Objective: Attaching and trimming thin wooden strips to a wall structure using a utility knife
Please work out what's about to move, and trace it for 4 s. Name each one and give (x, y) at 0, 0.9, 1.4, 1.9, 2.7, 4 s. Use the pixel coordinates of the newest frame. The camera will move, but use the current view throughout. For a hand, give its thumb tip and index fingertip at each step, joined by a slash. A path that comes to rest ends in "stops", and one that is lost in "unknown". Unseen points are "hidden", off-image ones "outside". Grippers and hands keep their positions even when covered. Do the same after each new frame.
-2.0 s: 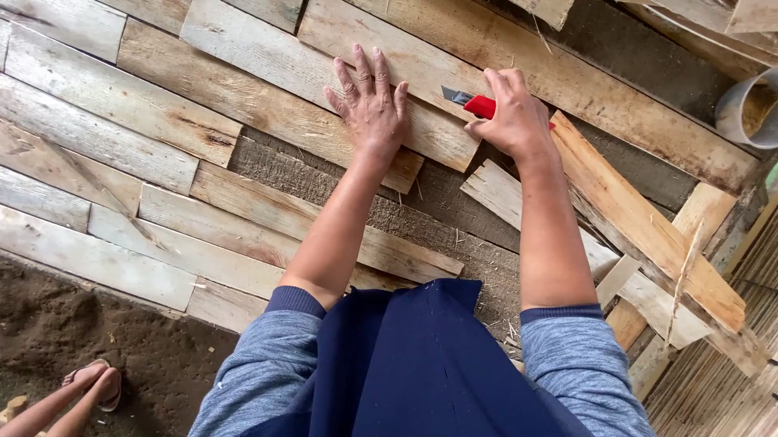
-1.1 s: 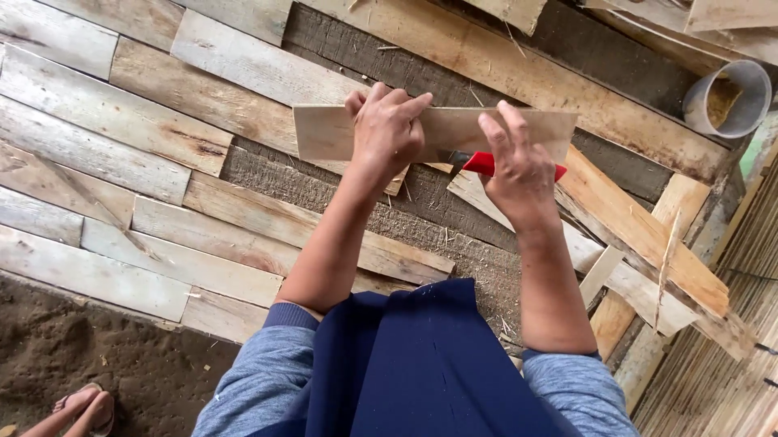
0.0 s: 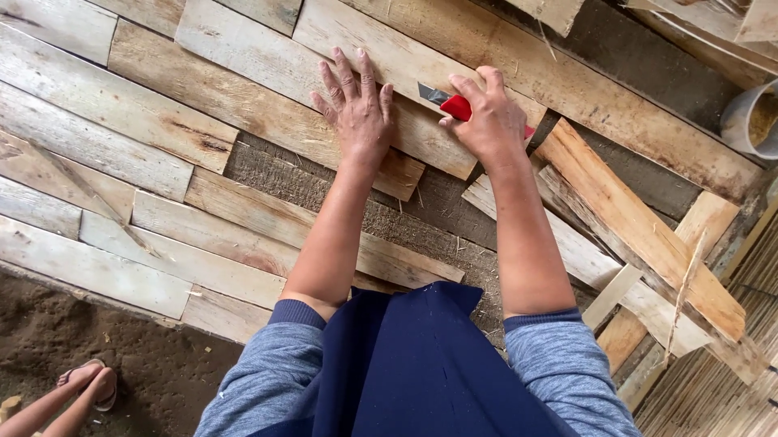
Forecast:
red utility knife: (455, 106) (530, 134) (526, 133) (524, 133) (529, 140) (524, 142)
wide beige wooden strip: (419, 70) (420, 79) (416, 79) (412, 87) (424, 96) (421, 96)
left hand: (389, 83)/(359, 51) (403, 88)/(364, 54) (402, 89)/(361, 56) (405, 86)/(366, 51) (411, 86)/(369, 47) (403, 79)/(376, 45)
right hand: (445, 120)/(457, 76) (509, 144)/(525, 141) (506, 143)/(527, 131) stops

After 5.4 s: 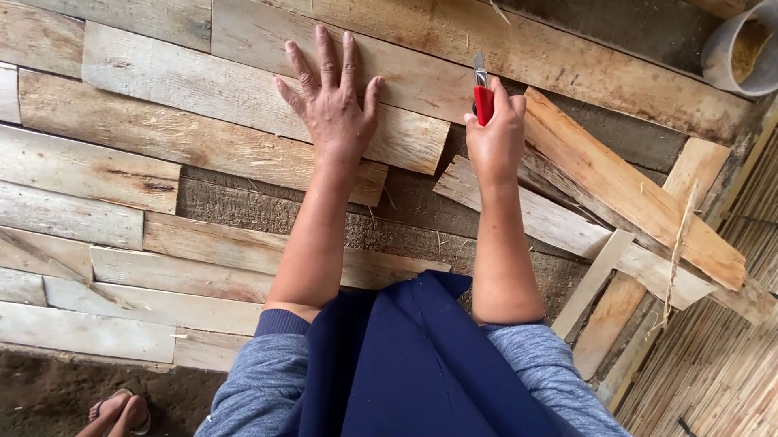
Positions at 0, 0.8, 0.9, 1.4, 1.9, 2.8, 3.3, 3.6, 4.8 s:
red utility knife: (483, 100) (485, 97) (485, 98) (474, 121) (452, 141) (485, 272) (548, 299) (535, 307) (606, 245)
wide beige wooden strip: (365, 66) (362, 64) (363, 66) (339, 122) stops
orange-brown wooden strip: (632, 189) (632, 189) (632, 189) (632, 189) (632, 189) (632, 189) (632, 189) (632, 189) (559, 186)
narrow pale wooden strip: (592, 284) (592, 284) (592, 284) (592, 284) (592, 284) (592, 284) (583, 272) (544, 273) (480, 310)
thin wood sliver: (678, 249) (678, 249) (678, 249) (678, 249) (678, 249) (678, 249) (678, 249) (678, 249) (545, 306)
left hand: (381, 75)/(347, 32) (382, 75)/(346, 32) (383, 76)/(348, 33) (385, 78)/(349, 36) (381, 79)/(345, 38) (460, 291)/(466, 261) (481, 324)/(494, 301) (487, 318)/(501, 297) (526, 296)/(523, 281)
right hand: (471, 115)/(499, 79) (474, 117)/(498, 78) (474, 117)/(499, 77) (464, 133)/(477, 109) (436, 152)/(456, 124) (487, 289)/(490, 270) (540, 303)/(566, 300) (528, 312)/(552, 305) (595, 263)/(634, 223)

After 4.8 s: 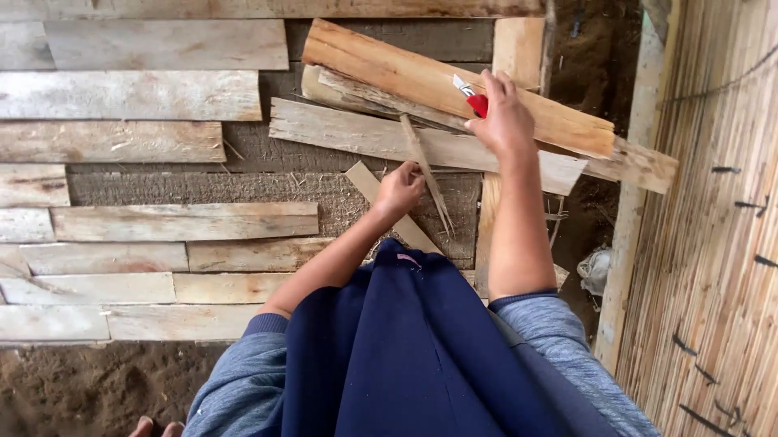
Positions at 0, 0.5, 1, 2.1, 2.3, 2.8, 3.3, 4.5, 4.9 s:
red utility knife: (477, 103) (489, 129) (454, 162) (437, 130) (443, 128) (483, 84) (471, 109) (410, 175) (405, 177)
orange-brown wooden strip: (455, 89) (462, 90) (359, 143) (344, 156) (335, 148) (379, 139) (386, 134) (351, 157) (356, 161)
narrow pale wooden strip: (395, 214) (395, 214) (395, 214) (395, 214) (395, 214) (395, 214) (395, 214) (402, 194) (397, 196)
mottled wooden strip: (492, 127) (492, 127) (492, 127) (492, 127) (492, 127) (483, 113) (463, 148) (462, 167) (462, 167)
whitish wooden strip: (425, 144) (425, 144) (425, 144) (401, 136) (402, 133) (407, 165) stops
thin wood sliver: (425, 174) (352, 88) stops
left hand: (421, 181)/(421, 172) (432, 179)/(430, 162) (358, 173)/(357, 165) (344, 186)/(340, 166) (343, 181)/(341, 163) (377, 176)/(382, 160) (390, 163)/(386, 146) (335, 183)/(329, 169) (330, 184)/(323, 171)
right hand: (476, 126)/(489, 70) (482, 150)/(506, 91) (451, 178)/(457, 160) (453, 142)/(447, 100) (441, 138)/(453, 105) (469, 95)/(500, 58) (454, 138)/(475, 126) (409, 193)/(415, 181) (402, 201)/(411, 181)

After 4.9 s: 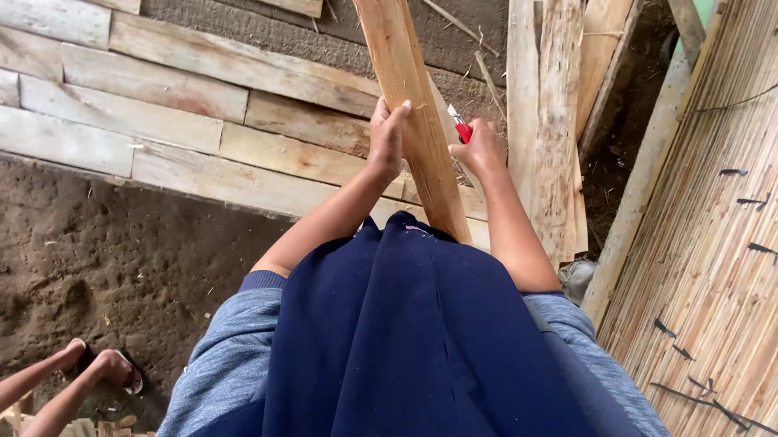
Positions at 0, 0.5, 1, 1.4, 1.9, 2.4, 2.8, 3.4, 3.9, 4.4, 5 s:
red utility knife: (463, 130) (535, 105) (432, 119) (420, 86) (396, 63) (388, 55) (385, 51) (385, 48) (400, 45) (404, 51) (404, 52)
orange-brown wooden strip: (411, 103) (400, 101) (341, 46) (345, 50) (344, 46) (332, 40) (330, 37) (328, 36) stops
narrow pale wooden strip: (456, 143) (514, 112) (546, 80) stops
left hand: (406, 105)/(400, 91) (394, 99)/(385, 88) (355, 66)/(344, 52) (352, 80)/(324, 65) (333, 54)/(301, 29) (322, 45)/(290, 23) (323, 42)/(287, 21) (324, 42)/(284, 18) (323, 37)/(289, 15) (330, 37)/(297, 10) (330, 36)/(299, 11)
right hand: (454, 152)/(466, 137) (509, 114)/(520, 105) (421, 141)/(440, 87) (416, 112)/(422, 59) (400, 88)/(400, 37) (390, 78)/(388, 26) (386, 74)/(386, 18) (387, 76)/(386, 17) (401, 57)/(400, 21) (401, 62)/(402, 29) (401, 62)/(403, 31)

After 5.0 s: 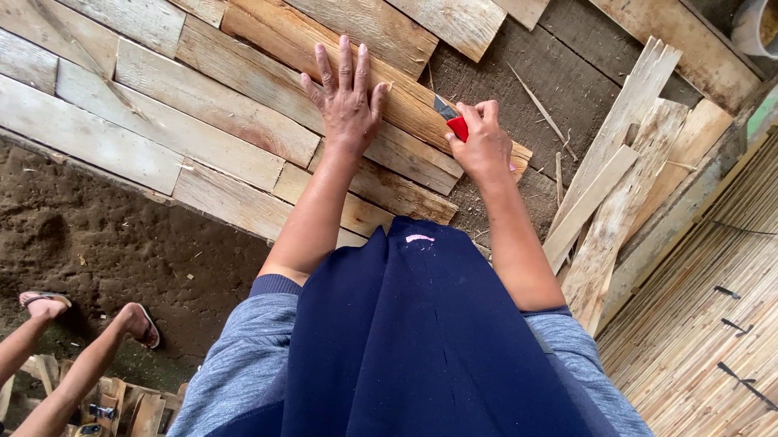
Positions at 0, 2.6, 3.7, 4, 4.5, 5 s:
red utility knife: (456, 125) (287, 55) (485, 144) (486, 153) (520, 166) (511, 165)
orange-brown wooden strip: (379, 86) (297, 98) (411, 120) (423, 123) (442, 134) (440, 134)
left hand: (386, 84)/(361, 46) (385, 120)/(357, 86) (380, 91)/(343, 57) (382, 92)/(346, 58) (388, 94)/(358, 58) (391, 101)/(371, 64)
right hand: (451, 134)/(462, 104) (292, 72)/(294, 50) (472, 157)/(491, 120) (477, 162)/(492, 127) (505, 177)/(524, 155) (494, 181)/(520, 149)

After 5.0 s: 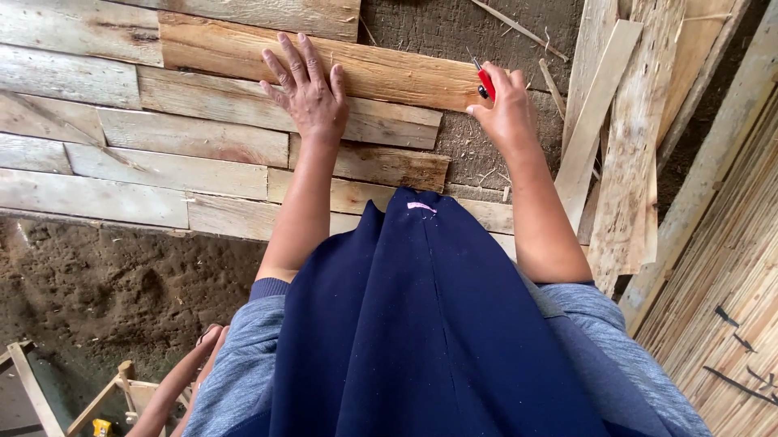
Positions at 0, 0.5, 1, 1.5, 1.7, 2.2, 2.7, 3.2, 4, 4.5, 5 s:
red utility knife: (485, 83) (485, 82) (399, 66) (393, 56) (414, 55) (494, 91) (547, 168) (559, 190) (653, 192) (598, 149) (630, 174)
orange-brown wooden strip: (340, 69) (334, 70) (302, 59) (281, 47) (288, 49) (310, 69) (329, 111) stops
mottled wooden strip: (635, 127) (635, 127) (635, 127) (635, 127) (635, 127) (635, 127) (635, 127) (605, 202) (618, 210) (563, 199) (604, 202)
left hand: (337, 66)/(302, 36) (339, 65)/(298, 40) (353, 68)/(310, 37) (361, 68)/(317, 32) (360, 68)/(320, 32) (356, 66)/(312, 34) (468, 153)/(483, 127) (508, 185)/(504, 176) (540, 198)/(545, 173) (528, 172)/(531, 164) (561, 190)/(558, 148)
right hand: (472, 108)/(488, 60) (473, 97)/(484, 64) (398, 82)/(398, 52) (398, 68)/(396, 49) (413, 68)/(416, 42) (487, 104)/(493, 87) (532, 178)/(570, 159) (543, 195)/(572, 184) (623, 194)/(637, 184) (572, 162)/(583, 150) (612, 182)/(624, 178)

